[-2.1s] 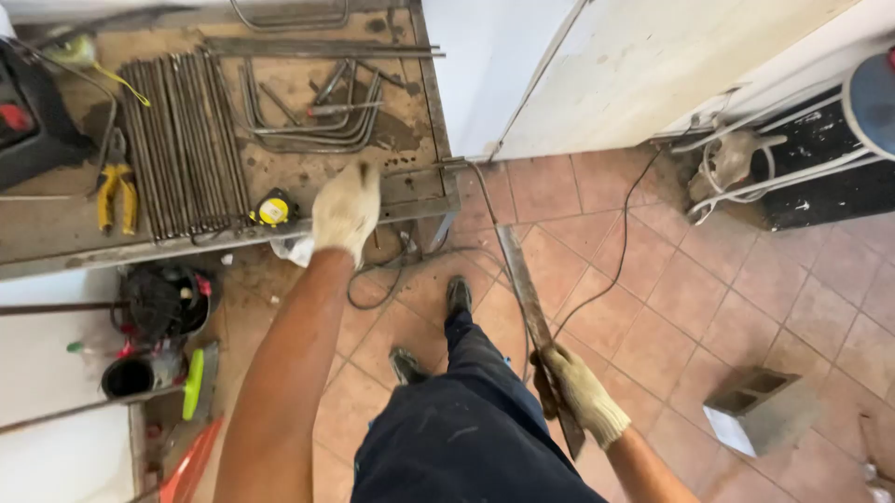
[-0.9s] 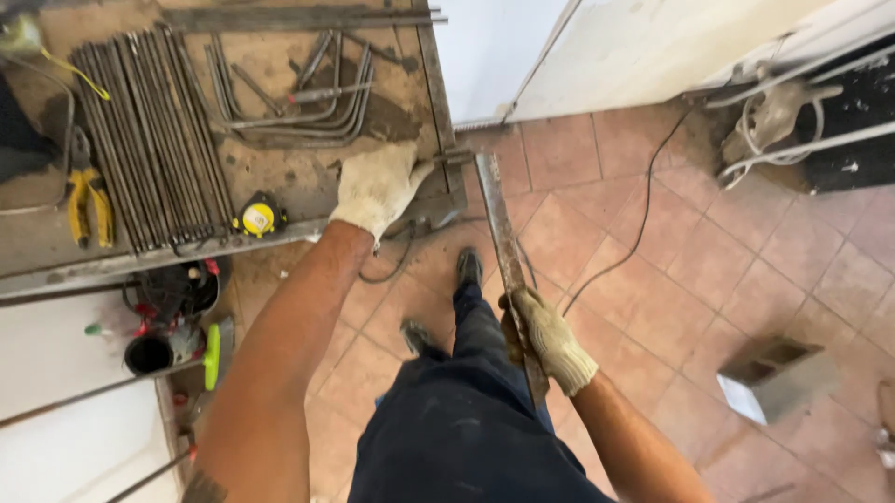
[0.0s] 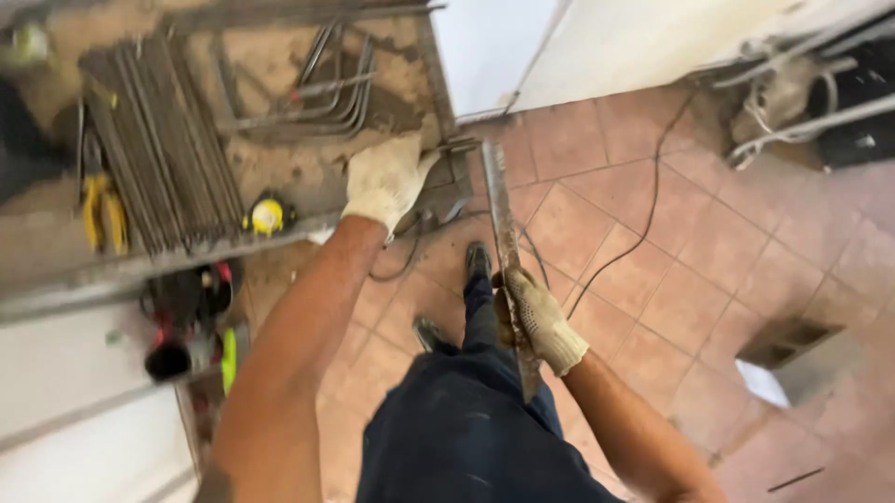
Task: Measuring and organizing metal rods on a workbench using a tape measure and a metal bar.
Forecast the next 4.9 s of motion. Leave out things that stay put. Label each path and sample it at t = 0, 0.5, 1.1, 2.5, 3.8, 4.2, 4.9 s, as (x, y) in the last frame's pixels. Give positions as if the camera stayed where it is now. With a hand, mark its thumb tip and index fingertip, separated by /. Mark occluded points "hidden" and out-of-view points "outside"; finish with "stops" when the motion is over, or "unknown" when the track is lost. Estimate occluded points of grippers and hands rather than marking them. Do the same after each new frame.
rusty metal bar: (509, 268) (552, 346) (378, 98) (353, 83) stops
U-shaped bent metal rod: (441, 149) (435, 143) (426, 148) (375, 80) outside stops
left hand: (444, 152)/(417, 163) (395, 155)/(391, 146) (361, 210)/(385, 183) (287, 44)/(292, 56) outside outside outside
right hand: (505, 270)/(495, 281) (550, 346)/(538, 373) (414, 119)/(404, 83) (437, 48)/(440, 63) outside outside outside

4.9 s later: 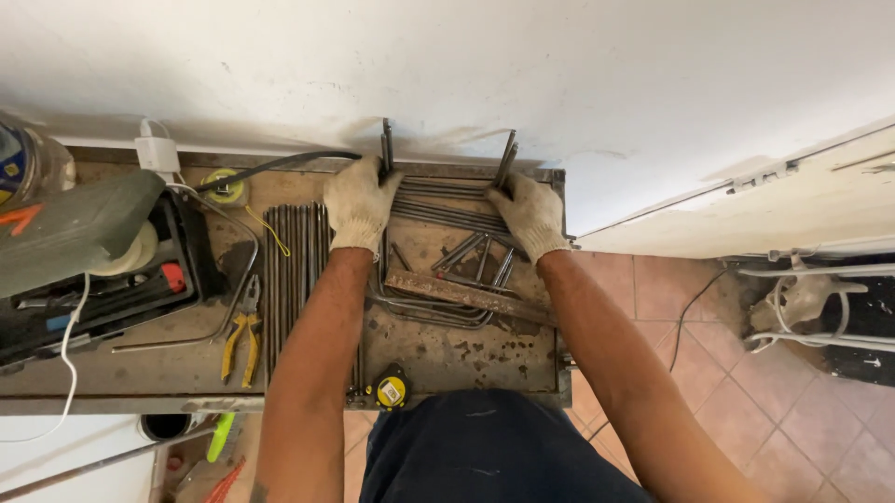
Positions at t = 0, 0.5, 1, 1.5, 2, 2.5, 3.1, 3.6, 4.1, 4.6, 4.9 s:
left hand: (399, 175)/(381, 181) (371, 217)/(358, 211) (389, 306)/(385, 297) (391, 305)/(385, 292) stops
right hand: (485, 193)/(503, 196) (502, 206)/(516, 193) (510, 322)/(522, 288) (492, 325)/(509, 285) stops

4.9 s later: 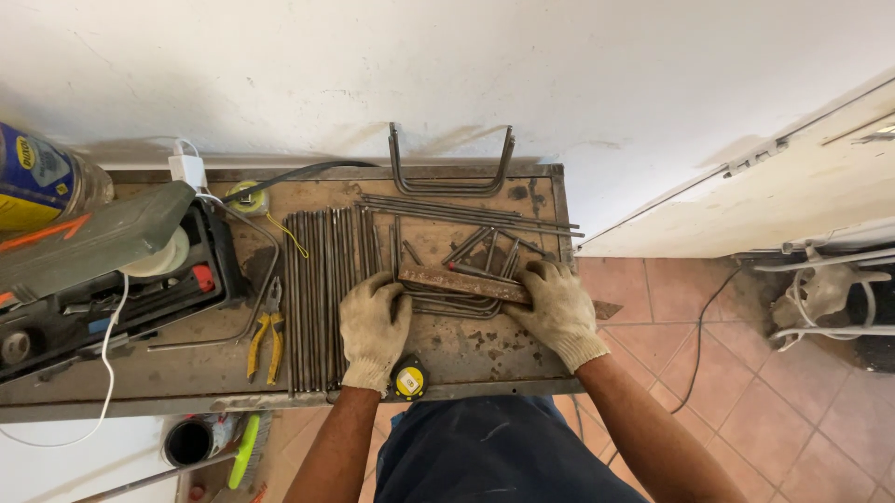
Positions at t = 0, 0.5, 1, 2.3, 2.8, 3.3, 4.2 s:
left hand: (410, 295)/(403, 288) (410, 296)/(403, 288) (409, 295)/(403, 288) (452, 304)/(440, 300) (517, 334)/(519, 300) (505, 279)/(512, 274) (500, 355)/(499, 335)
right hand: (508, 310)/(520, 278) (507, 309)/(518, 276) (506, 310)/(519, 279) (514, 307)/(522, 277) (534, 240)/(539, 218) (541, 236)/(536, 223) (555, 349)/(567, 327)

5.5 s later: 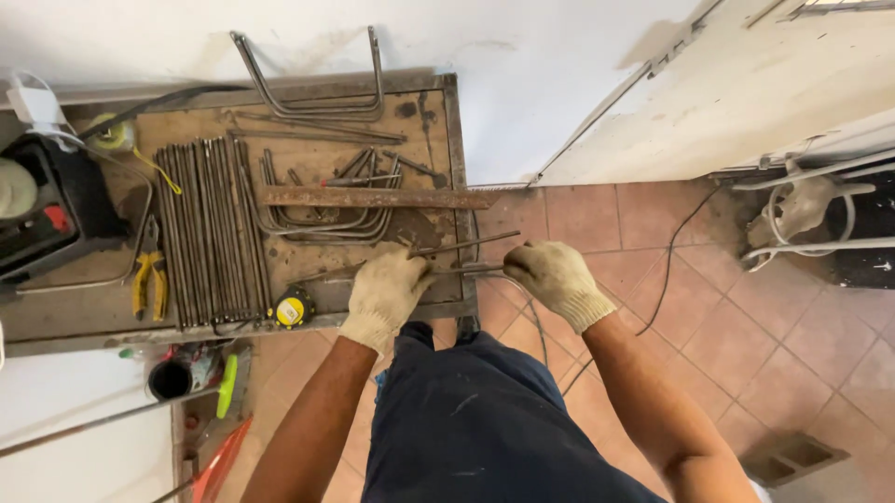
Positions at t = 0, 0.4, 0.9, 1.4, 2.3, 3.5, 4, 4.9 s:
yellow and black tape measure: (292, 310) (292, 310) (323, 304) (478, 352) (406, 293) (387, 287) (381, 280) (374, 281)
left hand: (434, 278)/(420, 275) (425, 286)/(399, 271) (355, 317)/(318, 289) (510, 385)/(497, 312) (431, 286)/(418, 301) (399, 284)/(387, 295) (393, 278)/(382, 288) (384, 270)/(375, 285)
right hand: (503, 271)/(507, 261) (510, 269)/(514, 248) (495, 296)/(493, 279) (473, 352)/(471, 326) (570, 263)/(570, 261) (568, 263)/(564, 256) (565, 254)/(564, 249) (559, 257)/(559, 253)

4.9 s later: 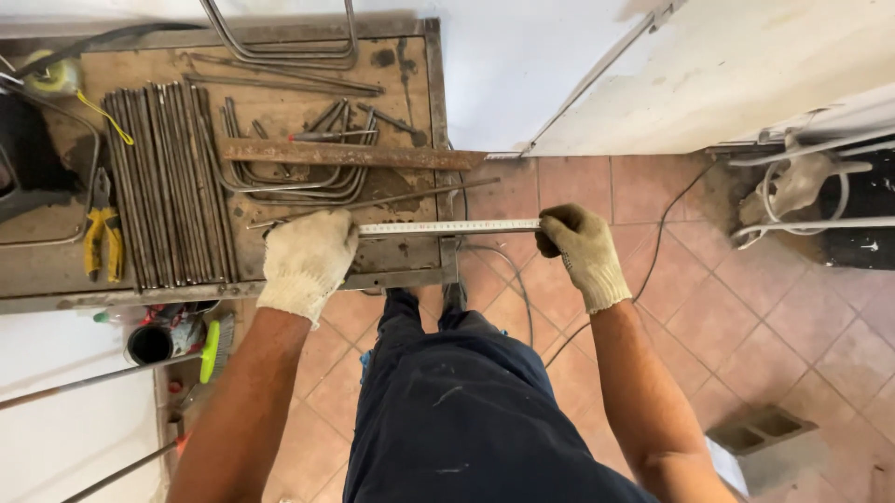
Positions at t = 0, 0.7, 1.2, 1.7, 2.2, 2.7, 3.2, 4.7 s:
yellow and black tape measure: (340, 240) (340, 256) (340, 267) (336, 268) (334, 268) (337, 277) hidden (270, 258)
left hand: (350, 229)/(342, 244) (353, 231)/(344, 244) (351, 231)/(342, 246) (351, 227)/(338, 238) (352, 228)/(339, 240) (379, 239)/(366, 256) (319, 236)/(305, 242) (443, 233)/(430, 237)
right hand: (539, 219)/(540, 215) (538, 218)/(538, 213) (538, 219)/(539, 213) (538, 218)/(539, 214) (540, 217)/(540, 213) (561, 206)/(564, 194) (473, 234)/(475, 225) (402, 178)/(425, 152)

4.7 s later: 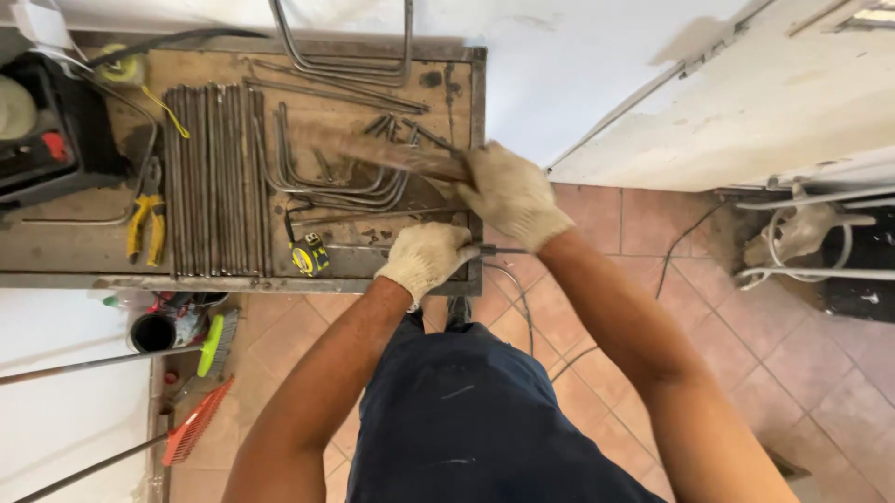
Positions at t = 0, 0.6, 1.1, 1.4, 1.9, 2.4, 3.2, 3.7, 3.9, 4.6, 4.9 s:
rusty metal bar: (413, 159) (504, 230) (498, 233) (506, 192) (492, 235) (579, 261) (540, 400) (712, 312) (700, 273) (606, 264) (605, 259)
straight metal rod: (445, 250) (455, 252) (446, 255) (445, 254) (439, 260) (451, 256) (441, 275) (450, 251) (454, 252) (441, 253) (438, 247)
left hand: (476, 249)/(461, 252) (480, 251)/(461, 254) (477, 250)/(468, 249) (473, 253)/(462, 243) (478, 254)/(467, 254) (474, 252)/(460, 249) (495, 394)/(499, 393) (435, 264)/(417, 244) (442, 255)/(422, 248) (471, 267)/(449, 256) (473, 266)/(452, 254)
right hand: (446, 194)/(468, 172) (525, 299)/(522, 244) (509, 296)/(511, 248) (507, 295)/(532, 277) (501, 294)/(506, 250) (559, 301)/(598, 265) (572, 401)/(587, 355) (685, 328)/(713, 311) (672, 288)/(696, 272) (599, 280)/(613, 265) (601, 272)/(606, 269)

